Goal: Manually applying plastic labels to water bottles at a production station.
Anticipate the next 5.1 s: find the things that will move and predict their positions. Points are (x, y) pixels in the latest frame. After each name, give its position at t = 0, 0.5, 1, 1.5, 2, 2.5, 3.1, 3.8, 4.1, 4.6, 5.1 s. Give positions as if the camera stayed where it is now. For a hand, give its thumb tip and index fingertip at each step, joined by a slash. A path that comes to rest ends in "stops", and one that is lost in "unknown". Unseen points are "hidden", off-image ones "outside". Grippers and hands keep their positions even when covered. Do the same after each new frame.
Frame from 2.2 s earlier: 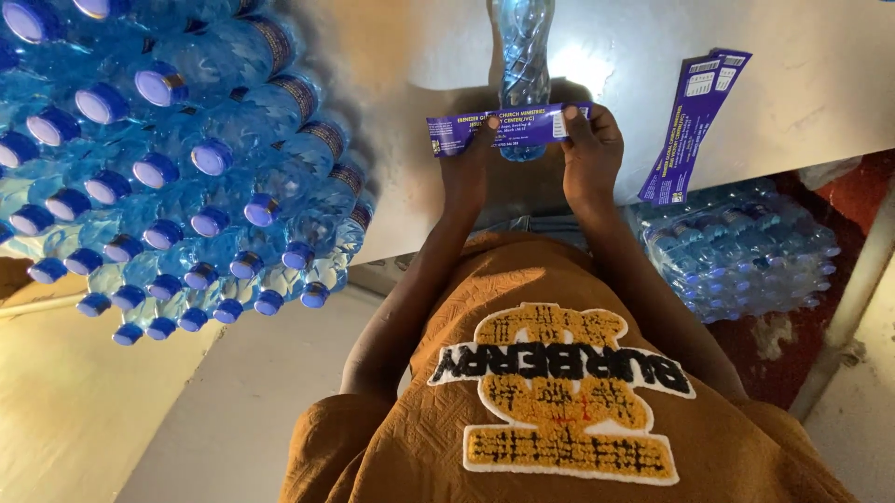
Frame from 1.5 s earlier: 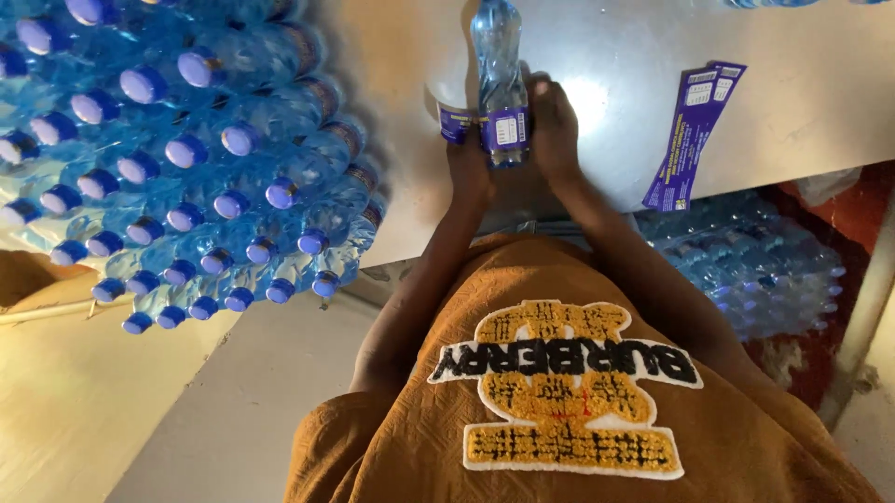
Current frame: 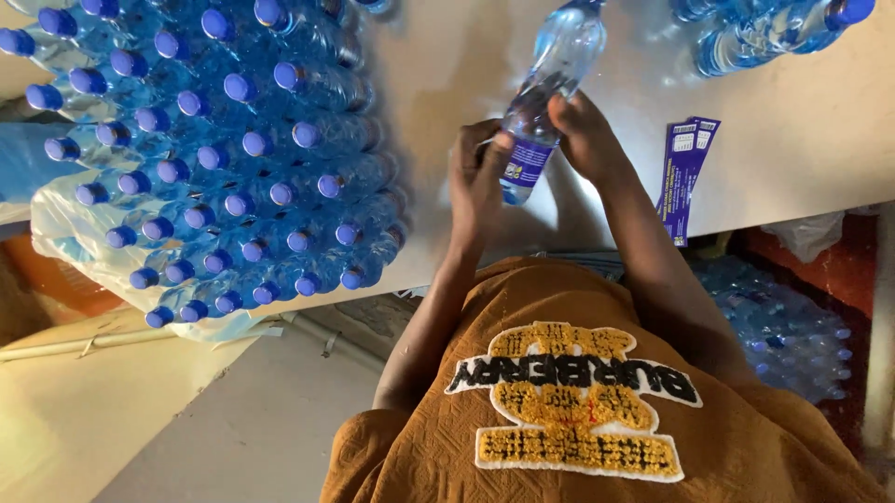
blue water bottle: (550, 95) (438, 9) hidden hidden hidden hidden hidden hidden hidden hidden hidden
purple bottle label: (677, 179) (677, 179) (677, 179) (671, 187) (672, 203) (601, 291) (576, 300) (506, 374) (303, 440) (543, 247) (743, 73)
thin white paper strip: hidden hidden hidden hidden hidden hidden hidden hidden (505, 228) (668, 202) hidden
left hand: (504, 141)/(504, 129) (426, 140)/(429, 131) (441, 142)/(446, 137) (525, 171)/(533, 168) (609, 182)/(622, 174) (591, 239)/(584, 221) (454, 285)/(446, 287) (521, 342)/(522, 330) (263, 452)/(257, 434) (588, 258)/(576, 244) (731, 179)/(773, 122)
right hand: (554, 101)/(524, 92) (428, 5)/outside (519, 69)/(546, 24) (670, 194)/(685, 201) (676, 231)/(671, 208) (625, 243)/(621, 239) (610, 265)/(618, 269) (553, 327)/(535, 305) (519, 251)/(513, 254) (623, 227)/(606, 206) (762, 158)/(732, 138)

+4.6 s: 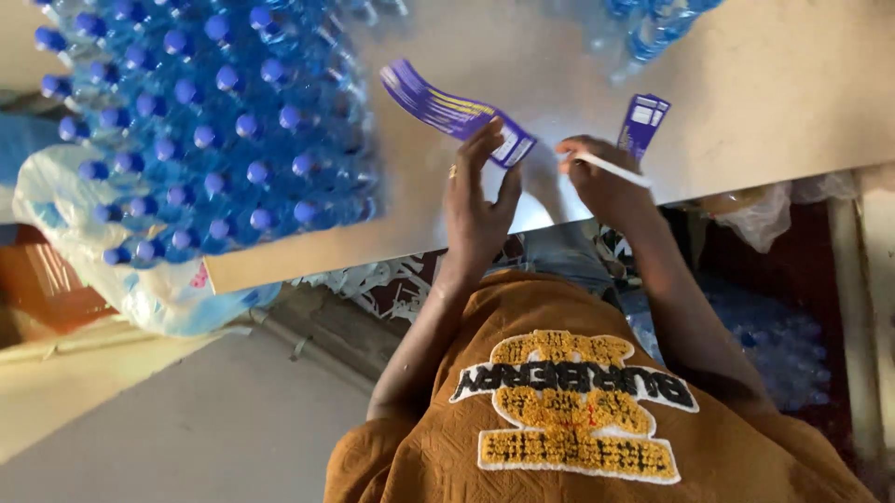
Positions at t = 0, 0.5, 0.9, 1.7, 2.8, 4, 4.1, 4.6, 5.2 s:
blue water bottle: hidden outside (687, 11) (531, 69) (531, 101) (505, 102) (502, 87) (527, 27) (541, 36)
purple bottle label: (456, 115) outside (683, 142) (522, 84) (518, 120) (488, 113) (481, 106) (467, 54) (477, 60)
thin white paper strip: (610, 168) hidden hidden (503, 209) stops
left hand: (513, 163)/(496, 137) (647, 116)/(669, 54) (695, 55)/outside (534, 131)/(516, 122) (506, 134)/(488, 160) (477, 127)/(472, 130) (482, 112)/(470, 109) (502, 92)/(476, 74) (498, 84)/(486, 71)
right hand: (562, 173)/(547, 158) (672, 98)/(651, 93) (708, 183)/(711, 182) (567, 106)/(566, 118) (564, 128)/(563, 142) (501, 83)/(501, 90) (498, 74)/(497, 75) outside (588, 3)/outside

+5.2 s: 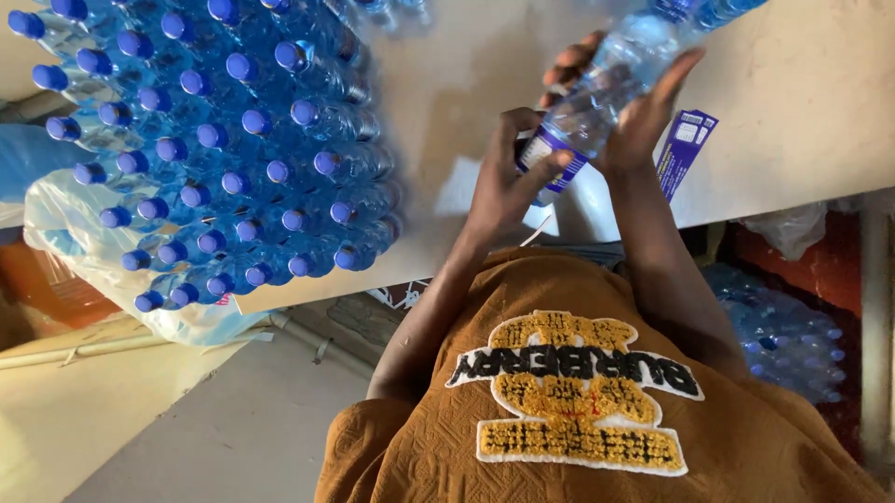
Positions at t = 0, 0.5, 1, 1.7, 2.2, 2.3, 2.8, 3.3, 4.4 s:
blue water bottle: (604, 95) (407, 44) (373, 33) hidden hidden hidden hidden hidden hidden
purple bottle label: (680, 154) (680, 154) (680, 154) (673, 168) (723, 167) (726, 168) (709, 159) (742, 183) (514, 245)
purple bottle label: hidden hidden hidden hidden hidden hidden hidden (684, 160) (657, 176)
left hand: (559, 153)/(539, 126) (418, 63)/(413, 61) (386, 28)/(355, 30) (437, 105)/(406, 80) (594, 134)/(590, 101) (620, 135)/(621, 114) (709, 148)/(697, 133) (703, 138)/(688, 144) (471, 233)/(465, 228)
right hand: (662, 65)/(587, 57) (404, 72)/(438, 66) (513, 103)/(505, 73) (682, 177)/(682, 194) (741, 177)/(728, 186) (745, 178)/(732, 187) (721, 177)/(715, 182) (746, 191)/(736, 183) (532, 227)/(537, 233)

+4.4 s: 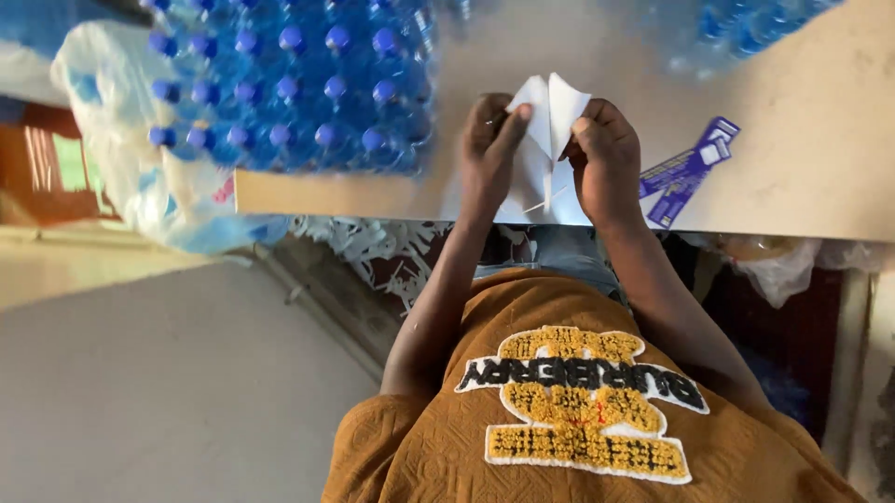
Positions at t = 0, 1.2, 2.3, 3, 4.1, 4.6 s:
blue water bottle: hidden hidden hidden (565, 66) (550, 106) (532, 107)
purple bottle label: (564, 123) (204, 256) (734, 81) (588, 43) (548, 91) (536, 93)
left hand: (522, 113)/(515, 115) (159, 307)/(148, 303) outside (592, 110)/(572, 112) (528, 125)/(514, 139) (508, 138)/(511, 137)
right hand: (579, 124)/(581, 131) (477, 222)/(477, 225) (702, 145)/(700, 151) (621, 87)/(620, 100) (579, 115)/(578, 121) (562, 91)/(547, 105)

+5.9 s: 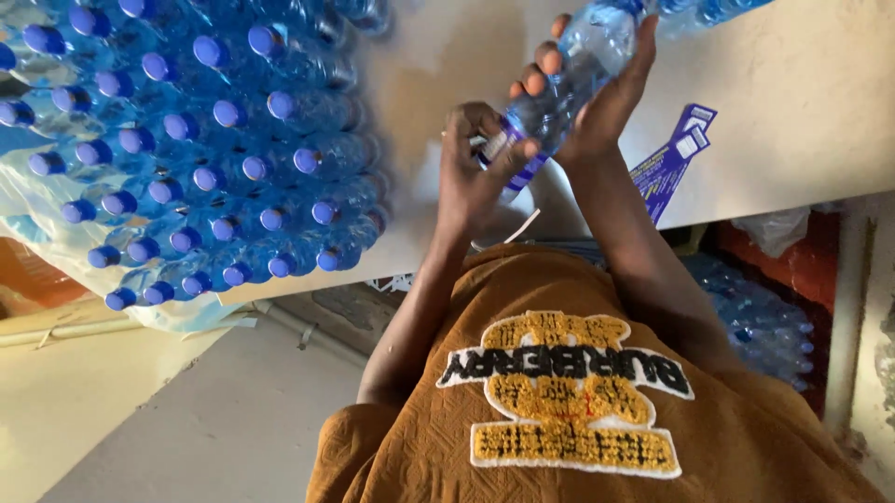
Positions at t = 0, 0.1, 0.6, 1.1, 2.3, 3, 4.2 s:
blue water bottle: (571, 81) (581, 88) (515, 73) hidden hidden hidden hidden
purple bottle label: (515, 158) (529, 158) (497, 130) hidden hidden hidden hidden
purple bottle label: (667, 162) (667, 162) (667, 162) (667, 162) (655, 208) (548, 247) (243, 467)
left hand: (529, 144)/(497, 132) (531, 153)/(510, 120) (496, 151)/(470, 88) (452, 73)/(395, 28) (688, 174)/(693, 149) (519, 236)/(516, 231) (206, 497)/(189, 485)
right hand: (652, 21)/(559, 34) (661, 21)/(571, 35) (503, 52)/(512, 62) unknown

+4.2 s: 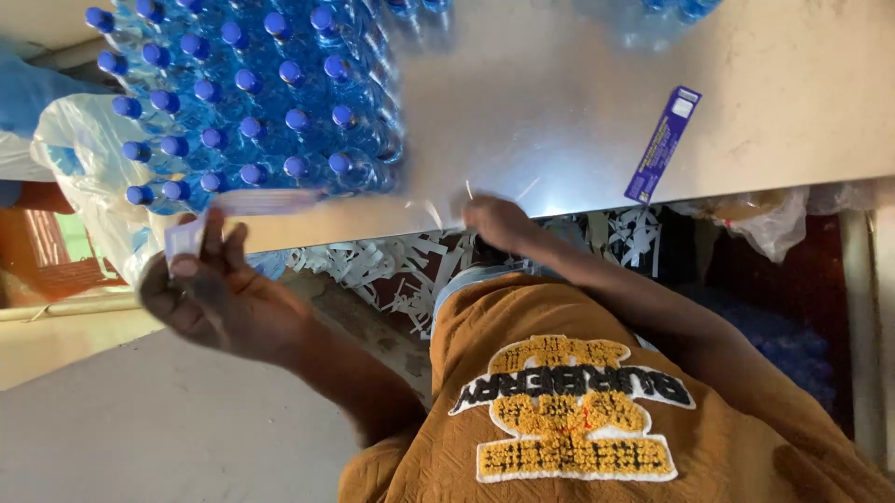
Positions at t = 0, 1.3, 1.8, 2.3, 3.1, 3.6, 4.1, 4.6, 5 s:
blue water bottle: hidden hidden (530, 70) (532, 75) (532, 84) (512, 88) (514, 81) (552, 8) outside
purple bottle label: (238, 212) (602, 79) (533, 81) (525, 109) (521, 113) (507, 112) (501, 104) (506, 45) (539, 44)
right hand: (473, 223)/(473, 218) (635, 93)/(640, 82) (579, 70)/(587, 78) (569, 93)/(574, 102) (564, 96)/(569, 102) (538, 78)/(532, 85) (511, 76)/(511, 73) outside outside

